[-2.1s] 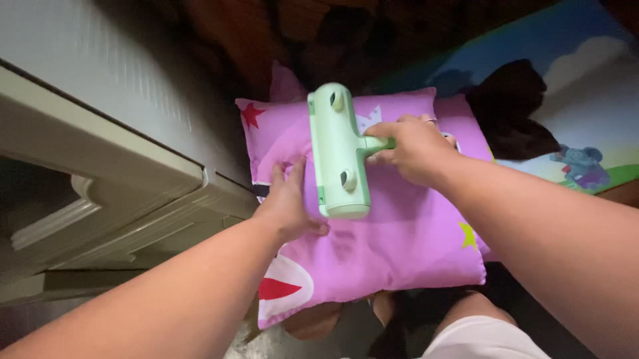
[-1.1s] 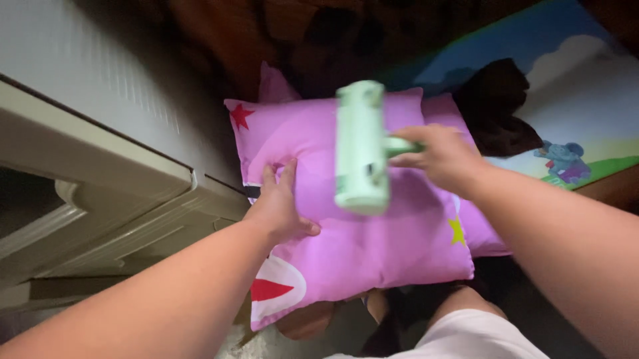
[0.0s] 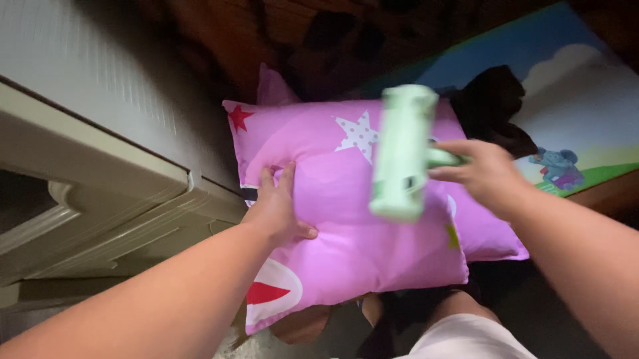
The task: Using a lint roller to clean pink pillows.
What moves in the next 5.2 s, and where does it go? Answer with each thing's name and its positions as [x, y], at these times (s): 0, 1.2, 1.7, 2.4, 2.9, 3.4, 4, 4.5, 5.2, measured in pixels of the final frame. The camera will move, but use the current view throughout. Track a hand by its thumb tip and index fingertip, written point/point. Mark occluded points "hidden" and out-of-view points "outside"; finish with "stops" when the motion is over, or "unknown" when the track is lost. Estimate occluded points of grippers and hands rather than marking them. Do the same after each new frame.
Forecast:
green lint roller: [403, 153] [358, 179] [329, 251] [412, 157] [371, 183] [486, 167] [388, 153] [490, 194] [386, 145]
pink pillow with dotted white star: [346, 207] [354, 200] [352, 203] [354, 205] [375, 203] [364, 191] [376, 197] stops
left hand: [314, 240]/[287, 160] [288, 284]/[271, 294] [273, 297]/[260, 302] [281, 245]/[245, 236] [298, 230]/[291, 234] [289, 213]/[273, 207] [346, 226]/[317, 154] [341, 227]/[316, 153] [327, 238]/[315, 157]
right hand: [432, 175]/[430, 152] [390, 193]/[383, 166] [369, 240]/[346, 219] [447, 175]/[443, 145] [413, 192]/[402, 167] [517, 186]/[521, 162] [424, 174]/[414, 158] [524, 210]/[527, 188] [412, 169]/[409, 145]

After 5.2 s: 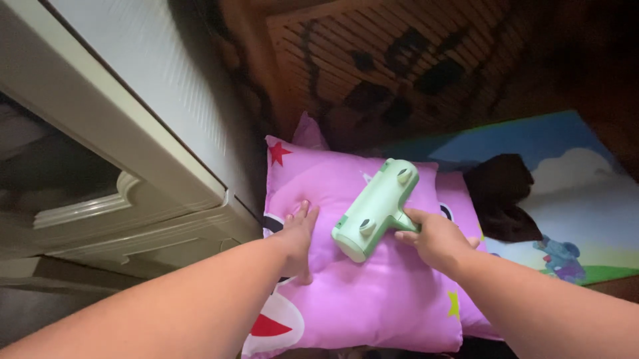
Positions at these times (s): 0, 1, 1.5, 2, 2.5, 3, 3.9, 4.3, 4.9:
green lint roller: [377, 209] [382, 189] [407, 224] [455, 224] [366, 217] [449, 235] [393, 219] [439, 229] [371, 214]
left hand: [306, 285]/[312, 206] [310, 293]/[315, 209] [305, 294]/[312, 213] [305, 300]/[309, 217] [296, 305]/[298, 224] [299, 305]/[300, 225] stops
right hand: [397, 237]/[398, 213] [407, 216]/[403, 196] [437, 248]/[434, 221] [480, 253]/[479, 229] [400, 235]/[391, 208] [483, 250]/[474, 227] [426, 240]/[412, 216] [468, 247]/[464, 229] [408, 238]/[400, 213]

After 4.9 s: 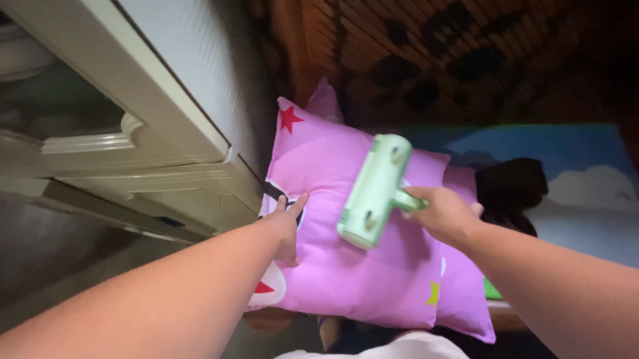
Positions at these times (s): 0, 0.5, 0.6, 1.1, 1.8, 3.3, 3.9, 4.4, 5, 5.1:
green lint roller: [375, 191] [453, 239] [444, 226] [296, 254] [432, 235] [404, 181] [404, 194] [457, 227] [380, 186] [400, 193]
pink pillow with dotted white star: [351, 224] [349, 222] [342, 215] [350, 225] [354, 224] [364, 218] [365, 218] [369, 220] [364, 222] [364, 223]
left hand: [293, 269]/[304, 192] [296, 256]/[288, 195] [281, 262]/[259, 234] [247, 280]/[237, 289] [253, 278]/[244, 286] [315, 246]/[325, 187] [315, 246]/[325, 188] [315, 247]/[327, 187] [311, 243]/[320, 186] [311, 242]/[321, 186]
right hand: [408, 220]/[405, 195] [479, 267]/[477, 244] [473, 258]/[471, 234] [335, 265]/[322, 238] [465, 258]/[458, 228] [436, 209]/[434, 185] [433, 222]/[428, 199] [483, 255]/[481, 236] [410, 205]/[407, 182] [432, 218]/[430, 195]

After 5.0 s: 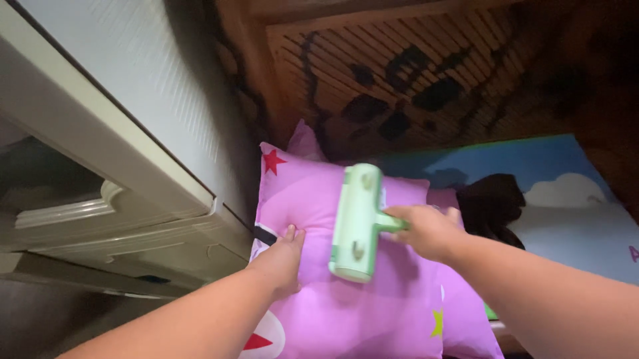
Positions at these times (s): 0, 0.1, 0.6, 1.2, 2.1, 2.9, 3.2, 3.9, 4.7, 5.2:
green lint roller: [357, 222] [378, 227] [462, 254] [294, 302] [316, 264] [338, 244] [346, 257] [410, 223] [403, 239] [429, 218]
pink pillow with dotted white star: [346, 261] [346, 262] [347, 265] [338, 262] [335, 268] [341, 265] [347, 267] [343, 268] [338, 264] [341, 269]
left hand: [295, 290]/[298, 229] [294, 289]/[300, 229] [298, 294]/[302, 231] [255, 349]/[242, 347] [246, 336]/[240, 337] [288, 305]/[259, 292] [280, 300]/[280, 298] [275, 304]/[272, 300] [259, 310]/[253, 309] [289, 214]/[269, 214]
right hand: [388, 239]/[383, 216] [412, 250]/[407, 226] [488, 280]/[494, 259] [338, 293]/[312, 267] [356, 266]/[339, 239] [378, 256]/[375, 228] [384, 268]/[374, 240] [448, 245]/[446, 217] [440, 256]/[438, 229] [455, 248]/[465, 226]

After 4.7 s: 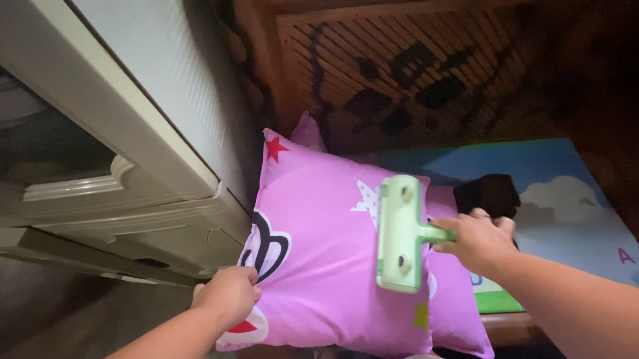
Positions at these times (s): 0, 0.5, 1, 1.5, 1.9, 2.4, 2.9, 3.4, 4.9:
green lint roller: [401, 233] [429, 214] [475, 205] [561, 53] [357, 184] [349, 213] [353, 202] [409, 177] [343, 195]
pink pillow with dotted white star: [337, 253] [339, 260] [346, 250] [380, 196] [345, 247] [342, 259] [332, 260] [331, 251] [330, 250]
left hand: [259, 293]/[252, 292] [292, 203]/[271, 202] [325, 167]/[311, 174] [310, 180]/[306, 165] [276, 255]/[270, 229] [252, 232]/[251, 218] [228, 228]/[230, 235] [225, 229]/[229, 238] [221, 231]/[223, 237]
right hand: [436, 251]/[435, 226] [452, 243]/[462, 223] [496, 244]/[499, 231] [614, 87]/[589, 77] [411, 190]/[392, 144] [397, 216]/[375, 178] [400, 198]/[373, 165] [449, 177]/[432, 149] [387, 195]/[367, 161]

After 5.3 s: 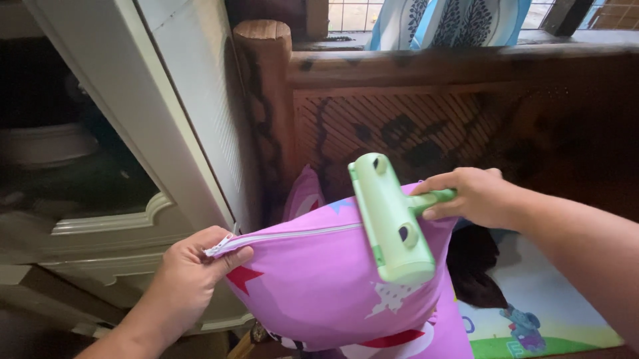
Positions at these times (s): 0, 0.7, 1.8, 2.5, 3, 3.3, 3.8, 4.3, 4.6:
green lint roller: [390, 216] [445, 194] [395, 223] [449, 199] [311, 253] [356, 233] [420, 213] [438, 195] [348, 214]
right hand: [423, 219]/[415, 199] [481, 200]/[474, 181] [426, 225]/[419, 206] [481, 207]/[477, 188] [355, 248]/[339, 222] [390, 233]/[383, 213] [453, 221]/[449, 196] [471, 205]/[469, 186] [386, 220]/[376, 189]

